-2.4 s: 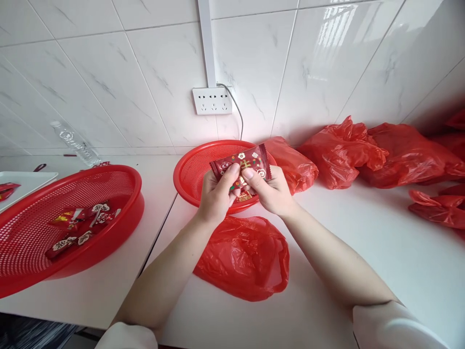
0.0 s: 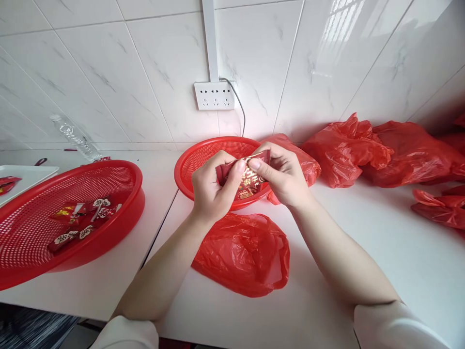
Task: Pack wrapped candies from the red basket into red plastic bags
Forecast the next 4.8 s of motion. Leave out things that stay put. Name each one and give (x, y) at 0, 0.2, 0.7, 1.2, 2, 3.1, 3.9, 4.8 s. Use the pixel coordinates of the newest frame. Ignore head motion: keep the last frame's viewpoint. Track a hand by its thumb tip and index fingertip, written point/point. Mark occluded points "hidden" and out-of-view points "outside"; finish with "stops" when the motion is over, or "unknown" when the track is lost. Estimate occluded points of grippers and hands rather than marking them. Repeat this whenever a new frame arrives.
dark red candy packet with gold characters: (246, 169) (251, 169) (241, 160) (239, 159) (234, 230) (241, 248) (244, 246) (235, 243)
left hand: (248, 165)/(237, 181) (259, 172)/(246, 186) (241, 155)/(240, 167) (239, 171)/(235, 175) (211, 179)/(216, 175) (234, 268)/(240, 242) (229, 248)/(240, 241) (242, 262)/(253, 240)
right hand: (253, 164)/(259, 171) (258, 158)/(268, 167) (248, 171)/(245, 168) (254, 152)/(247, 160) (239, 215)/(231, 215) (248, 263)/(237, 231) (262, 248)/(248, 240) (245, 197)/(241, 181)

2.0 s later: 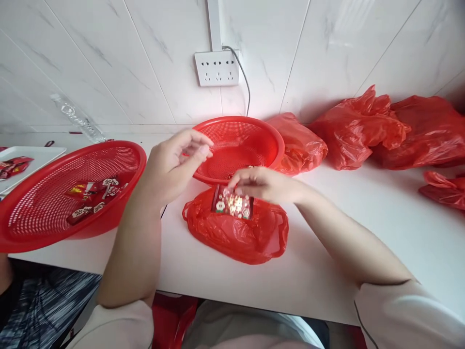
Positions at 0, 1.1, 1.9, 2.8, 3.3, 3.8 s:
dark red candy packet with gold characters: (232, 203) (240, 223) (242, 218) (235, 218) (222, 214) (222, 214)
small red basket: (235, 150) (235, 150) (235, 150) (235, 150) (227, 153) (226, 139)
left hand: (210, 152)/(215, 149) (234, 240)/(239, 218) (228, 220)/(239, 214) (241, 234)/(252, 216) (199, 172)/(210, 183) (204, 182)/(215, 183)
right hand: (239, 190)/(230, 191) (246, 236)/(237, 209) (259, 218)/(246, 212) (245, 177)/(242, 162) (248, 156)/(244, 152) (249, 168)/(247, 162)

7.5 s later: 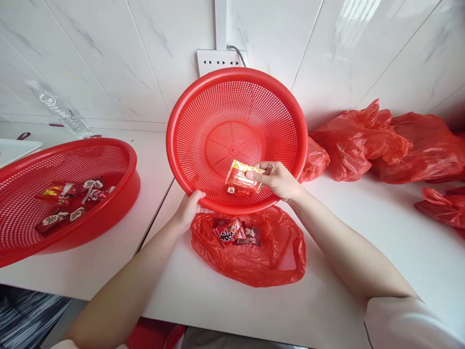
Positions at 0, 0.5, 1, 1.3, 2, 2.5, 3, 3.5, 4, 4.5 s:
small red basket: (236, 142) (235, 143) (242, 141) (237, 143) (236, 144) (240, 146) (237, 146) (237, 147) (236, 147) (227, 151)
red and gold candy packet: (245, 176) (249, 250) stops
small orange-red candy: (243, 192) (249, 193) (244, 187) (244, 181) (245, 232) stops
small red candy with white label: (231, 189) (231, 189) (231, 189) (231, 189) (233, 190) (238, 192) (242, 188) (241, 182) (241, 193) (251, 230)
left hand: (207, 193)/(213, 191) (208, 193)/(214, 190) (209, 195)/(214, 192) (208, 193)/(215, 190) (210, 194)/(216, 190) (209, 193)/(215, 190) (208, 192)/(215, 191) (208, 192)/(216, 191) (208, 191)/(215, 188) (197, 180)/(208, 187)
right hand: (248, 175)/(248, 177) (241, 200)/(245, 202) (245, 185)/(239, 184) (248, 183)/(243, 175) (239, 194)/(230, 191) (241, 196)/(232, 186) (244, 193)/(239, 186) (244, 191)/(237, 180) (244, 201)/(237, 192) (257, 190)/(249, 190)

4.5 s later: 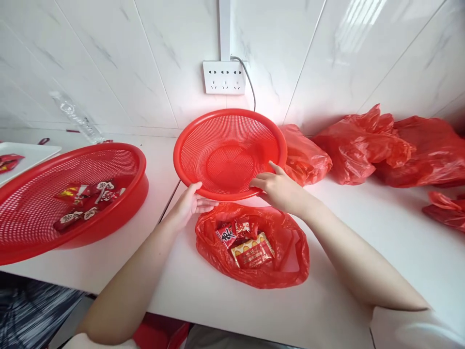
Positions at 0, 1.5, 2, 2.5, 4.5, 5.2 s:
red plastic bag: (252, 246) (252, 246) (252, 246) (252, 246) (253, 231) (251, 231)
small red basket: (230, 155) (211, 149) stops
large red basket: (71, 201) (46, 167) (42, 238) (28, 212) stops
right hand: (259, 192)/(251, 192) (227, 208)/(199, 210) (117, 231)/(108, 241) (185, 193)/(170, 175) (310, 206)/(302, 205) (309, 208)/(304, 205)

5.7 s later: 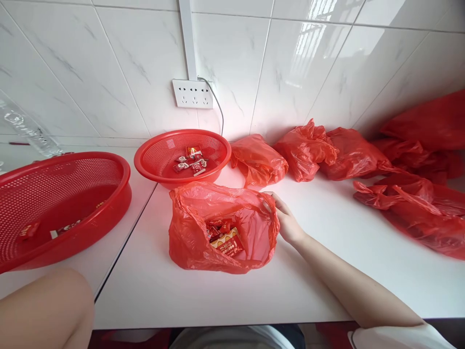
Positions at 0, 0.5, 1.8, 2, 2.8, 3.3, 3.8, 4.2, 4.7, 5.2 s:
red plastic bag: (223, 229) (225, 231) (210, 210) (210, 215) (214, 219) (221, 206) (241, 196) (245, 215) (316, 205) (378, 204)
right hand: (264, 203)/(262, 202) (274, 221)/(258, 209) (236, 161)/(207, 149) (239, 168)/(229, 166) (224, 181)/(214, 168) (259, 141)/(249, 151) (317, 119)/(297, 139) (237, 188)/(242, 172) (337, 196)/(314, 185) (402, 211)/(387, 202)

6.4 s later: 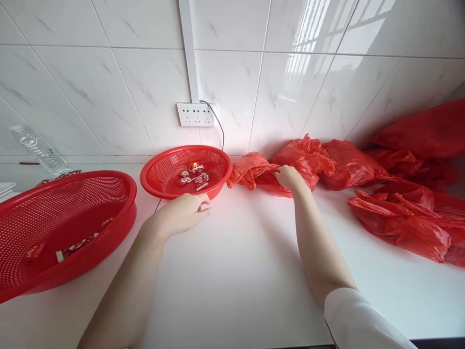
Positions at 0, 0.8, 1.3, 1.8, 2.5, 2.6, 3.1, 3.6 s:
red plastic bag stuffed with bags: (260, 173) (253, 199) (239, 206) (268, 175) (265, 170) stops
red plastic bag: hidden (224, 186) (210, 159) (201, 191) (200, 200) (205, 200) (227, 231) (227, 225)
left hand: (213, 209)/(208, 213) (199, 166)/(207, 169) (179, 155)/(186, 161) (181, 164)/(180, 171) (156, 157)/(152, 172) (164, 165)/(156, 178) (220, 229)/(223, 232) (225, 228)/(220, 204)
right hand: (277, 174)/(275, 176) (282, 179)/(282, 187) (241, 220)/(232, 200) (264, 180)/(264, 177) (264, 207)/(257, 197) (263, 207)/(265, 201) (269, 228)/(257, 242) (252, 210)/(250, 217)

